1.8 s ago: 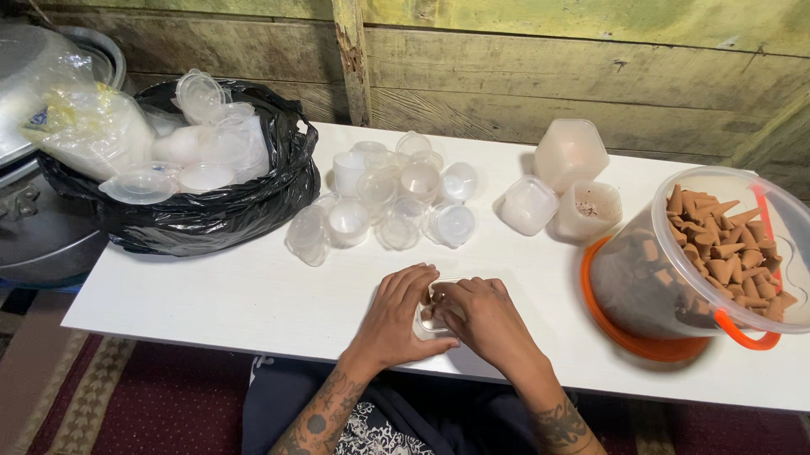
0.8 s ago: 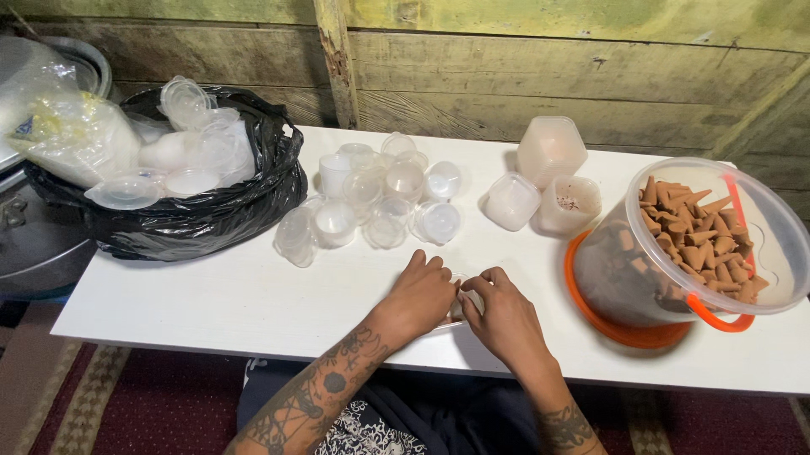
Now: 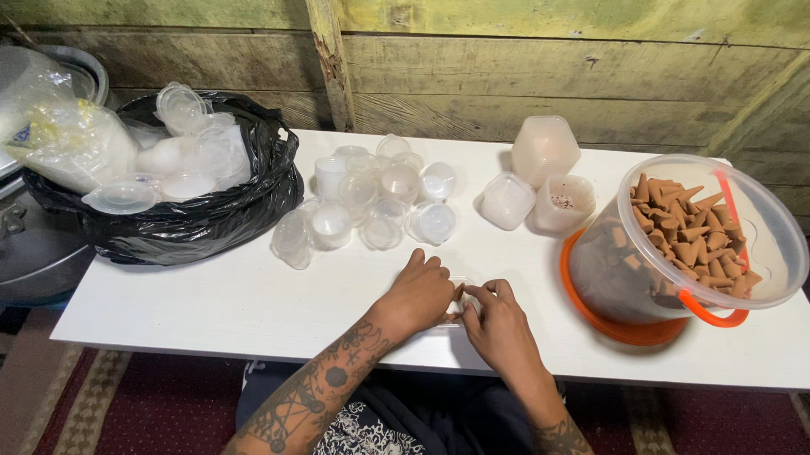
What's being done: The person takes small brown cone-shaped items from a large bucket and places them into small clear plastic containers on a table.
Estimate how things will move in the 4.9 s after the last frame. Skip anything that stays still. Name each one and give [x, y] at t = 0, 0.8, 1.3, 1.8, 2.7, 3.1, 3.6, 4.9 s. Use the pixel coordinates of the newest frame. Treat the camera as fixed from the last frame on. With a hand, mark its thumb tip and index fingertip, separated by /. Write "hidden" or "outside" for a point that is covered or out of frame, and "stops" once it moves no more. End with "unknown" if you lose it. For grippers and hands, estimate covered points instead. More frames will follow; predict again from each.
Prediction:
left hand: [451, 318]/[441, 301] [449, 315]/[436, 312] [444, 313]/[441, 300] [431, 311]/[424, 315] [430, 312]/[420, 285] [439, 341]/[421, 278] [440, 347]/[427, 277] [444, 332]/[434, 291]
right hand: [471, 304]/[469, 291] [468, 305]/[466, 289] [454, 305]/[454, 304] [447, 311]/[447, 304] [464, 305]/[462, 299] [473, 318]/[464, 313] [463, 327]/[464, 320] [482, 304]/[470, 303]

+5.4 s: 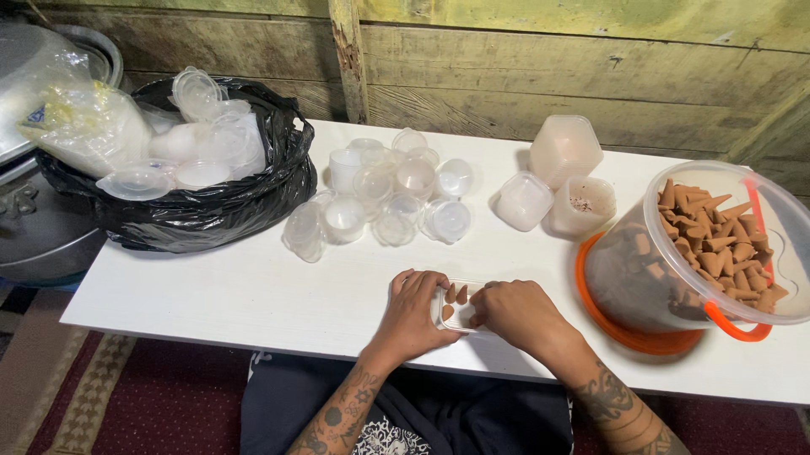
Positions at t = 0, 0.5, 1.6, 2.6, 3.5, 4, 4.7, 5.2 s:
small clear rectangular plastic container: [461, 306] [460, 306] [460, 306] [450, 304] [480, 305] [465, 305] stops
small brown incense cone: [476, 318] hidden [460, 308] hidden [454, 308] stops
left hand: [458, 333]/[449, 290] [459, 333]/[448, 291] [457, 332]/[446, 289] [451, 332]/[447, 273] [483, 314]/[461, 257] [716, 240]/[713, 236] [707, 226]/[703, 231] [571, 207]/[571, 196]
right hand: [490, 316]/[483, 320] [482, 315]/[475, 309] [482, 315]/[476, 298] [450, 311]/[449, 305] [566, 311]/[562, 303] [757, 234]/[758, 226] [733, 249]/[728, 244] outside

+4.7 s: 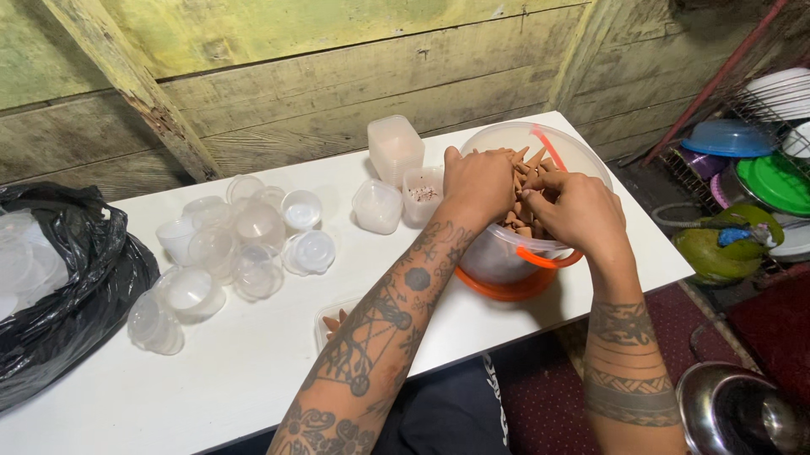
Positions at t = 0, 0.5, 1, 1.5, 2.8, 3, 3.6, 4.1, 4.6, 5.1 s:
long brown incense cone: hidden [385, 200] [280, 316] [323, 323] [328, 299] [329, 299] [327, 295] [336, 290] stops
left hand: [505, 187]/[506, 191] [384, 213]/[376, 204] [278, 327]/[271, 321] [322, 332]/[310, 323] [322, 311]/[315, 300] [323, 311]/[316, 299] [324, 305]/[320, 294] [326, 305]/[320, 290] [327, 308]/[321, 290] [323, 306]/[324, 301]
right hand: [533, 198]/[533, 194] [583, 169]/[580, 159] [352, 324]/[350, 323] [341, 326]/[337, 319] [334, 306]/[334, 298] [333, 306]/[333, 299] [330, 301]/[331, 298] [348, 288]/[347, 287] [341, 286]/[343, 287] [344, 293]/[344, 286]

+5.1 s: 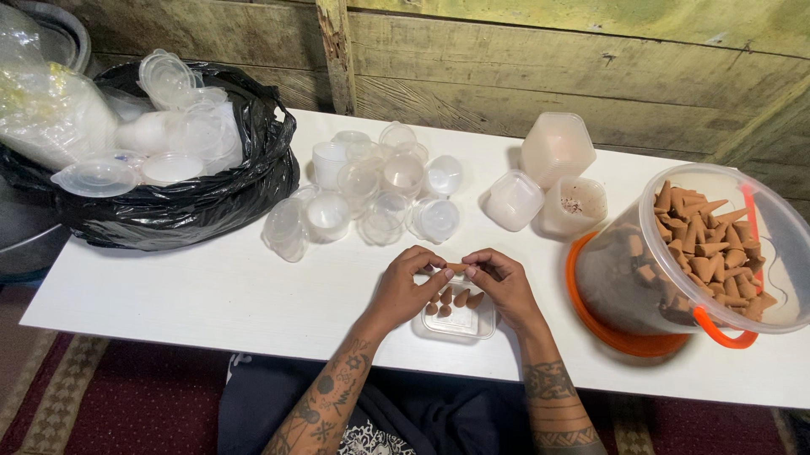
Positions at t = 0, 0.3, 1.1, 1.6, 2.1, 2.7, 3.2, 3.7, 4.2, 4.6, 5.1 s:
long brown incense cone: [457, 267] [457, 268] [457, 269] [457, 270] [457, 271] [456, 272] [483, 261] [500, 253] [495, 255] [483, 261] [469, 266]
right hand: [465, 270]/[464, 263] [462, 274]/[462, 266] [463, 272]/[464, 270] [464, 273]/[464, 270] [463, 273]/[465, 271] [461, 275]/[463, 273] [493, 258]/[487, 266] [511, 253]/[500, 261] [508, 253]/[496, 259] [492, 262]/[487, 259] [477, 269]/[476, 263]

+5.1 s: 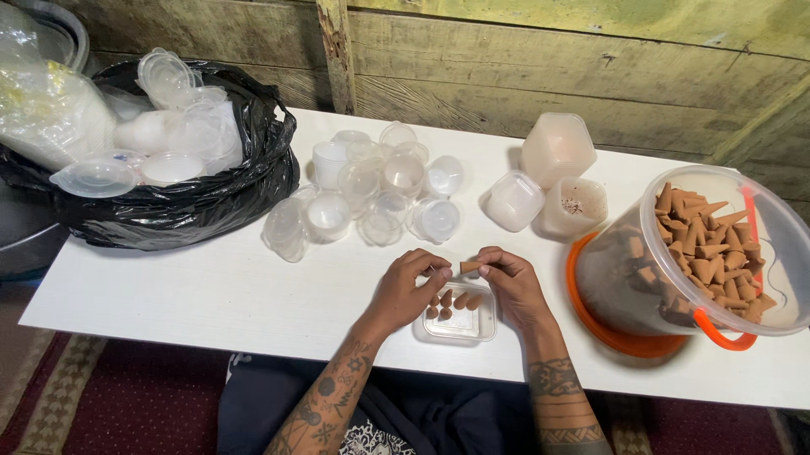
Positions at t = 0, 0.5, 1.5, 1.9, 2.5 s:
long brown incense cone: [470, 267] [456, 269] [447, 265] stops
right hand: [477, 269]/[476, 264] [490, 257]/[474, 252] [483, 259]/[474, 254] stops

